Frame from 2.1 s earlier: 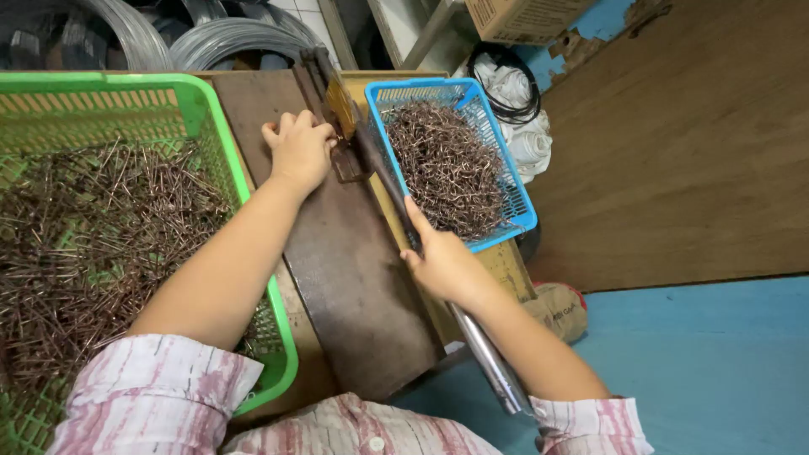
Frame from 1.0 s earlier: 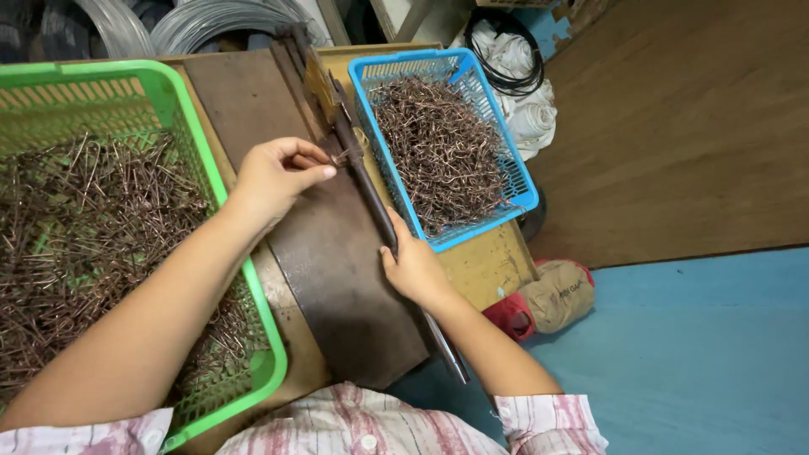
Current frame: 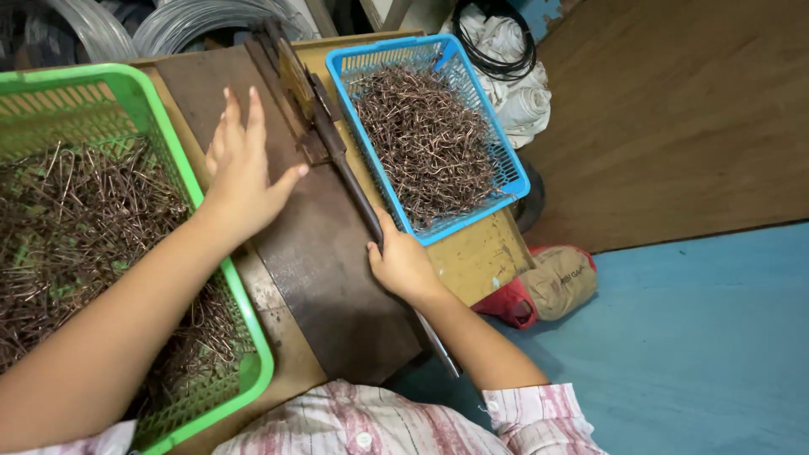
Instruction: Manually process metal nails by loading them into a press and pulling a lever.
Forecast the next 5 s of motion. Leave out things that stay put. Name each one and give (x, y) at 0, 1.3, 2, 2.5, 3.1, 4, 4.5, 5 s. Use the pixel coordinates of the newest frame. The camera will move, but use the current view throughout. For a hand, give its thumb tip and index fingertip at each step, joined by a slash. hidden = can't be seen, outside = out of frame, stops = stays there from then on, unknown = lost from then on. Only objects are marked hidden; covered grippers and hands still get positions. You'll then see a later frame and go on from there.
steel press lever: (372, 224) (381, 213) stops
left hand: (306, 169)/(254, 88) (163, 255)/(120, 208) (109, 211)/(130, 229) (112, 227)/(141, 212) (81, 218)/(90, 191) (143, 228)/(124, 213) (119, 223)/(108, 203) (152, 239)/(132, 215)

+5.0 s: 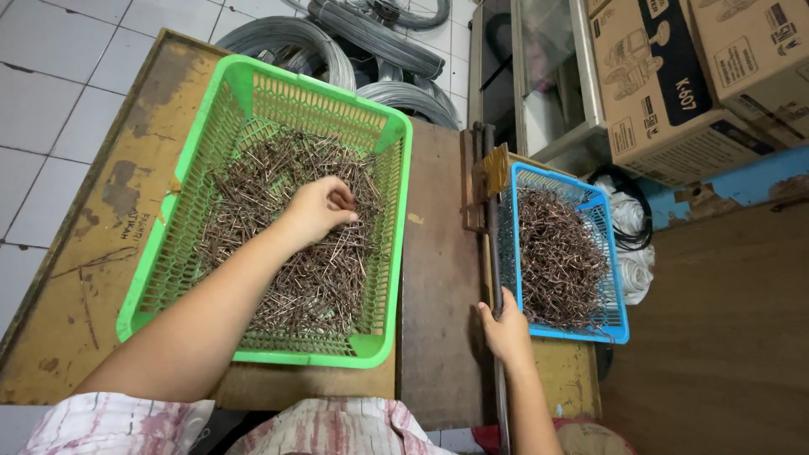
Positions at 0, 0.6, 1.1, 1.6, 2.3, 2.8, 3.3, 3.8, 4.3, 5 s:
steel press lever: (497, 289) (495, 288) (492, 296) (518, 288) (526, 288) (515, 292) stops
copper-colored wire pin: hidden (360, 207) (430, 188) (453, 192) (472, 192) (475, 192) stops
left hand: (354, 220)/(351, 199) (356, 213)/(355, 198) (406, 197)/(412, 190) (436, 196)/(438, 190) (460, 193)/(467, 188) (460, 195)/(467, 188) stops
right hand: (482, 303)/(492, 286) (482, 305)/(497, 280) (481, 311)/(502, 272) (504, 309)/(521, 264) (512, 308)/(527, 266) (502, 312)/(519, 268) stops

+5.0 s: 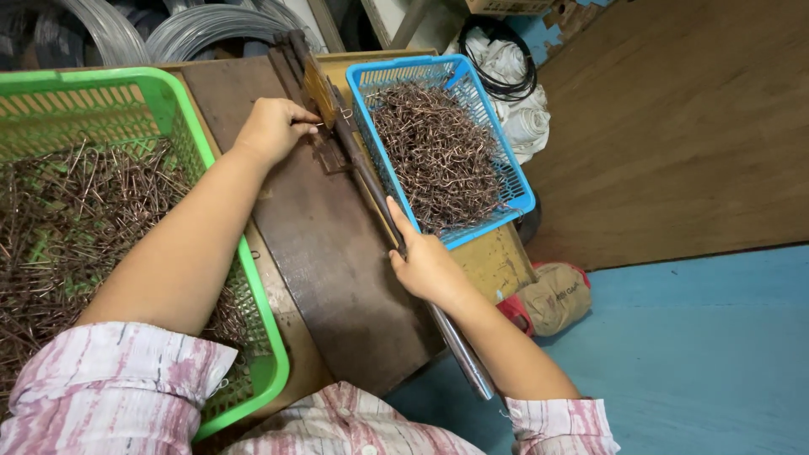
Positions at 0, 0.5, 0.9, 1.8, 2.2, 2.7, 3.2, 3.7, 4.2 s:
left hand: (317, 129)/(319, 116) (267, 108)/(279, 92) (313, 131)/(315, 116) (319, 127)/(320, 119) (318, 127)/(320, 120) (315, 151)/(296, 108) (399, 205)/(392, 139) (462, 225)/(455, 176) (459, 228)/(453, 179)
right hand: (393, 258)/(389, 199) (394, 253)/(389, 197) (394, 257)/(389, 202) (391, 256)/(386, 200) (392, 258)/(387, 199) (394, 255)/(390, 201) (392, 258)/(402, 233) (391, 252)/(407, 255) (391, 248)/(405, 257)

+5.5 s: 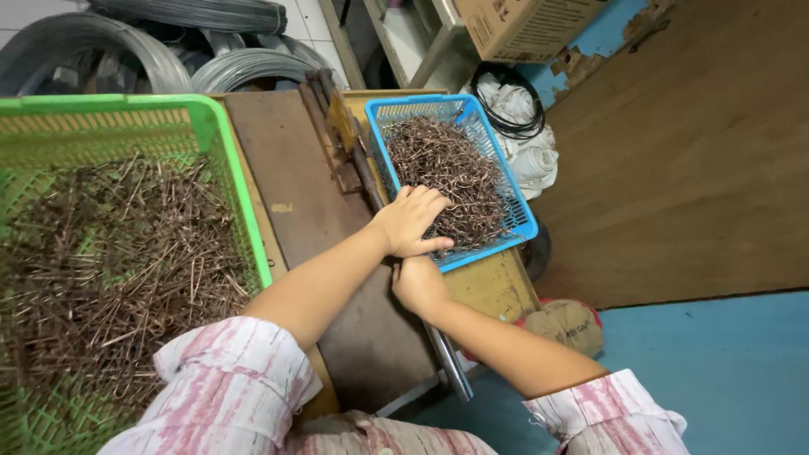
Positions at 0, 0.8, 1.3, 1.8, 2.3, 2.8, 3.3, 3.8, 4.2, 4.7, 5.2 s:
steel press lever: (394, 246) (389, 243) (392, 247) (388, 244) (391, 245) (412, 232) (395, 249) (392, 246) (390, 244) (390, 251) (393, 242)
copper-colored wire pin: (345, 150) (332, 149) (334, 145) (337, 148) (338, 151) (345, 179) (358, 160) (300, 227) hidden hidden hidden
left hand: (454, 246)/(451, 205) (321, 160)/(320, 151) (328, 151)/(319, 142) (327, 150)/(321, 148) (324, 154)/(323, 152) (330, 180)/(330, 180) (346, 190)/(345, 180) (285, 225)/(281, 226) (367, 143)/(321, 74) (306, 249)/(267, 183) (222, 246)/(154, 198)
right hand: (394, 263)/(404, 271) (392, 269)/(400, 262) (391, 272)/(398, 261) (387, 271)/(393, 246) (388, 270)/(394, 228) (402, 247)/(407, 202) (389, 268)/(396, 229) stops

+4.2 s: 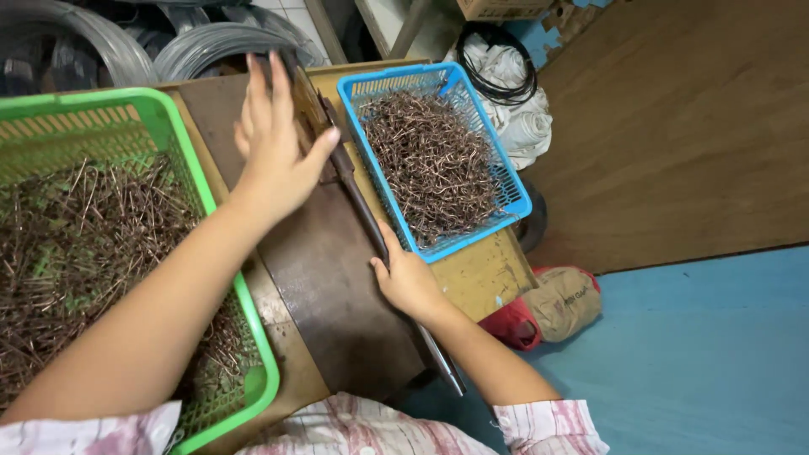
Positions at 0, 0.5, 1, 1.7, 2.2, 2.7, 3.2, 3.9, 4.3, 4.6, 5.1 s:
left hand: (338, 131)/(275, 55) (283, 253)/(232, 184) (192, 255)/(107, 210) (206, 255)/(82, 212) (218, 278)/(149, 213) (132, 271)/(160, 228) (158, 243)/(166, 229) (162, 230)/(140, 208) (159, 226)/(170, 226) (143, 273)/(144, 212) (121, 282)/(109, 216)

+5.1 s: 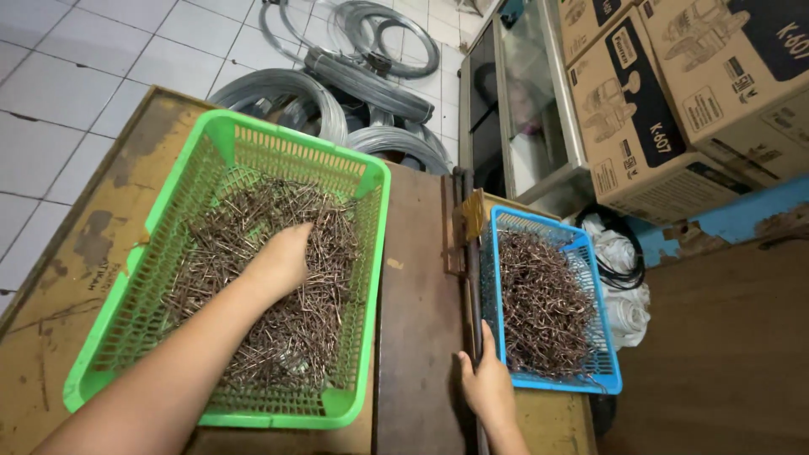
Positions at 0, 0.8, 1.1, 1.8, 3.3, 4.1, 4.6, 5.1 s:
steel press lever: (477, 331) (473, 327) (476, 333) (476, 343) (498, 345) (489, 337) stops
copper-colored wire pin: hidden hidden (338, 246) (357, 252) (442, 236) (456, 236) stops
left hand: (292, 268)/(312, 222) (313, 251)/(292, 263) (327, 251)/(336, 243) (340, 261)/(339, 251) (432, 238)/(438, 232) (441, 236)/(449, 230) stops
right hand: (462, 355)/(486, 323) (460, 348)/(478, 319) (462, 350)/(479, 325) (464, 355)/(483, 325) (481, 363)/(498, 317) (472, 359)/(491, 314) stops

